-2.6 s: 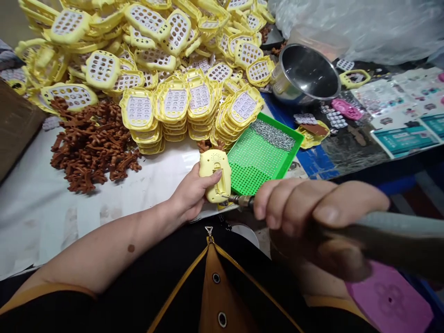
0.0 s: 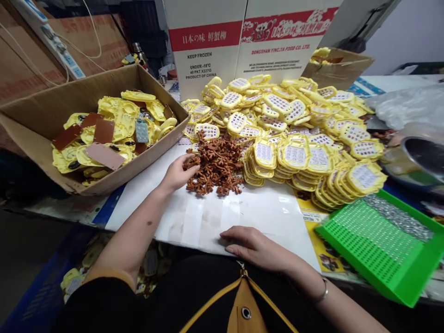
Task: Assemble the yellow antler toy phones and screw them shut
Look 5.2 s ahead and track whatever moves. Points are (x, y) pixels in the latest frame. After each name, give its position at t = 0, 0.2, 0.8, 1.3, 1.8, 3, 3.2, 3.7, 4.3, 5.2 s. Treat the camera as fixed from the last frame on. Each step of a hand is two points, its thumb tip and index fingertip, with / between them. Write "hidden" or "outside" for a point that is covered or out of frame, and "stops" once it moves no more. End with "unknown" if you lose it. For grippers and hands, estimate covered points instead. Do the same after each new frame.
yellow phone back shell: hidden hidden (151, 90) (214, 181) (221, 196) (229, 217) (231, 220) (235, 213) (243, 222) (234, 233)
green and brown circuit board: hidden hidden hidden hidden (229, 210) (247, 242) (247, 247) (253, 224) (252, 213) (250, 196)
left hand: (201, 167)/(198, 157) (184, 126)/(184, 115) (137, 73)/(139, 85) (202, 171)/(201, 170) (230, 220)/(232, 183) (227, 212)/(241, 201) (220, 205)/(243, 207) (227, 194)/(249, 202) (241, 198)/(249, 204) (248, 221)/(242, 213)
right hand: (226, 249)/(218, 239) (228, 239)/(221, 234) (227, 228)/(221, 229) (219, 207)/(213, 205) (240, 196)/(233, 201) (239, 216)/(240, 199) (243, 207)/(241, 204) (251, 205)/(247, 200) (247, 207)/(239, 200) (253, 193)/(258, 207)

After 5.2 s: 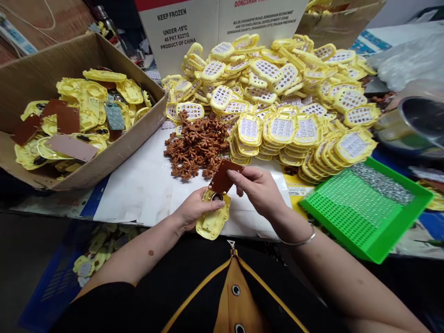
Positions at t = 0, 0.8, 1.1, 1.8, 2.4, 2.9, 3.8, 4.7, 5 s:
yellow phone back shell: (213, 215) (214, 209) (217, 209) (220, 209) (214, 201) (214, 201) (213, 204) (215, 202) (215, 201)
green and brown circuit board: (225, 178) (240, 184) (238, 178) (237, 184) (222, 204) (221, 205) (216, 205) stops
left hand: (225, 202)/(222, 195) (226, 199)/(224, 194) (225, 198)/(223, 195) (224, 200)/(224, 191) (219, 196)/(220, 187) (219, 196)/(220, 186) (219, 195)/(219, 191) (226, 202)/(223, 188) (225, 203)/(223, 188)
right hand: (227, 174)/(235, 188) (238, 184)/(242, 183) (235, 170)/(239, 165) (235, 176)/(242, 173) (225, 201)/(226, 198) (224, 201)/(227, 199) (219, 222)/(218, 189) (210, 222)/(217, 190) (211, 221)/(216, 189)

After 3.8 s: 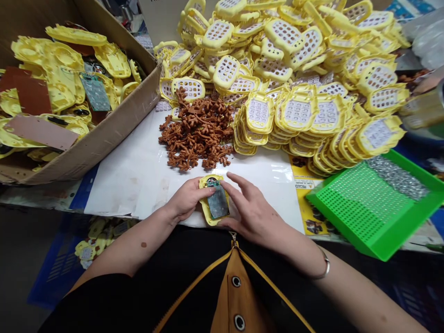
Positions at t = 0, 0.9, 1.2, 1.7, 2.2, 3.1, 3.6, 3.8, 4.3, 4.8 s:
yellow phone back shell: (214, 200) (215, 197) (215, 196) (217, 198) (216, 197) (217, 194) (219, 193) (230, 195) (323, 215) (306, 213)
green and brown circuit board: (217, 201) (217, 199) (217, 197) (217, 198) (218, 198) (217, 195) (219, 194) (230, 197) (322, 217) (305, 214)
left hand: (220, 190)/(220, 185) (229, 198)/(225, 182) (227, 198)/(224, 181) (229, 196)/(225, 184) (229, 197)/(227, 182) (228, 196)/(226, 182) (229, 197)/(226, 181) (244, 198)/(239, 184) (348, 230)/(331, 209) (329, 223)/(310, 207)
right hand: (219, 218)/(219, 184) (210, 218)/(218, 184) (211, 217)/(216, 183) (209, 216)/(219, 183) (212, 214)/(220, 183) (221, 207)/(218, 182) (222, 206)/(219, 181) (264, 215)/(263, 181) outside outside

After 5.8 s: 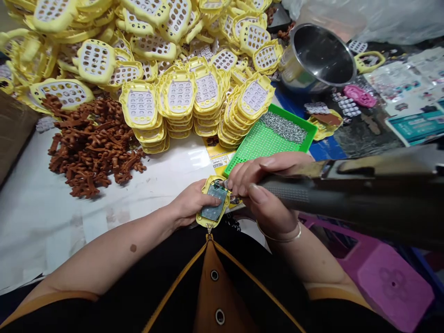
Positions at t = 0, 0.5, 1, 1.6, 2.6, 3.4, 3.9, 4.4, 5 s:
grey electric screwdriver: (340, 192) (332, 189) (323, 186) (413, 124) (321, 206) (317, 212) hidden (255, 302) (255, 302)
yellow phone back shell: (214, 202) (212, 202) (212, 202) (213, 200) (202, 183) (203, 183) (201, 187) (126, 218) (94, 223)
green and brown circuit board: (214, 203) (213, 203) (213, 203) (213, 201) (203, 184) (203, 184) (202, 188) (128, 219) (93, 226)
left hand: (226, 204)/(223, 188) (223, 206)/(223, 190) (225, 205)/(224, 191) (226, 203)/(225, 188) (212, 183)/(209, 169) (213, 184)/(210, 169) (210, 188)/(206, 175) (132, 217)/(134, 197) (95, 223)/(102, 201)

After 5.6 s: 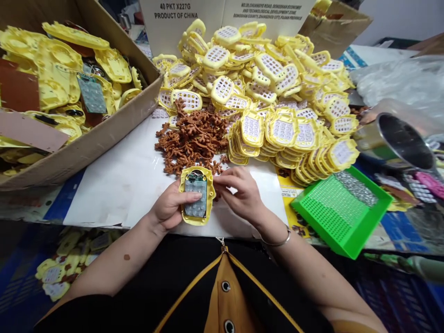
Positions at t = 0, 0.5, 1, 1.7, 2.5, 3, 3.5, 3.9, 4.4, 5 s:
yellow phone back shell: (196, 195) (199, 193) (204, 194) (212, 209) (214, 217) (214, 221) (217, 222) (220, 218) (219, 214) (209, 182)
green and brown circuit board: (196, 198) (198, 195) (203, 197) (211, 210) (214, 219) (214, 223) (217, 224) (219, 219) (218, 216) (209, 183)
brown plastic antler: (216, 178) (224, 181) (227, 190) (231, 189) (233, 184) (227, 193) (231, 194) (227, 189) (221, 182) (203, 148)
brown plastic antler: hidden hidden hidden hidden hidden hidden hidden (240, 202) (243, 195) (229, 156)
yellow phone front shell with keypad: (251, 129) (251, 129) (251, 129) (251, 129) (251, 129) (251, 129) (251, 129) (251, 129) (251, 129) (246, 138)
left hand: (204, 197)/(206, 182) (207, 192)/(207, 181) (213, 198)/(207, 180) (224, 211)/(218, 192) (225, 220)/(224, 205) (226, 226)/(225, 211) (231, 229)/(229, 213) (230, 222)/(228, 206) (229, 217)/(229, 200) (219, 182)/(220, 171)
right hand: (216, 184)/(213, 180) (231, 195)/(226, 176) (235, 190)/(226, 190) (234, 190)/(229, 186) (233, 195)/(230, 179) (228, 202)/(225, 191) (233, 203)/(235, 198) (235, 191)/(230, 190) (244, 189)/(237, 190) (255, 164)/(248, 161)

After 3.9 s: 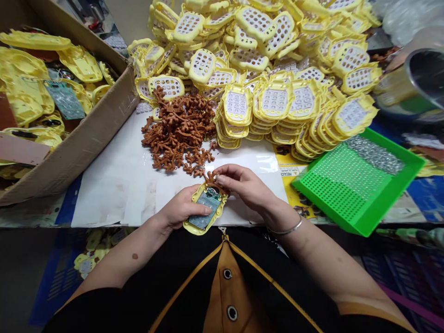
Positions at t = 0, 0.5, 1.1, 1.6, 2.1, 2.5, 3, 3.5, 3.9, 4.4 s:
yellow phone back shell: (205, 209) (203, 205) (184, 174) (189, 208) (193, 180) (197, 178) (220, 170) (220, 186) (214, 184) (225, 193)
green and brown circuit board: (205, 210) (202, 207) (183, 176) (187, 210) (194, 181) (201, 181) hidden hidden hidden hidden
brown plastic antler: (210, 179) (203, 172) (174, 139) (191, 165) hidden hidden hidden hidden hidden hidden
brown plastic antler: (225, 191) (226, 183) (203, 143) (214, 172) (212, 152) (210, 152) (229, 154) (232, 150) (221, 160) (227, 166)
yellow phone front shell with keypad: (237, 105) (237, 105) (227, 119) (224, 185) (235, 183) (219, 180) (226, 173) (229, 183) (228, 187) hidden
left hand: (215, 211)/(215, 195) (211, 207)/(215, 189) (192, 173)/(197, 161) (195, 212)/(208, 189) (198, 182)/(205, 160) (205, 158)/(201, 140) (230, 171)/(224, 147) (232, 177)/(224, 157) (232, 187)/(224, 170) (235, 189)/(227, 169)
right hand: (216, 180)/(216, 179) (223, 176)/(221, 178) (235, 148)/(227, 145) (260, 181)/(224, 171) (248, 193)/(223, 182) (223, 191)/(210, 178) (217, 197)/(211, 172) (230, 199)/(211, 192) (219, 198)/(218, 197) (244, 191)/(229, 198)

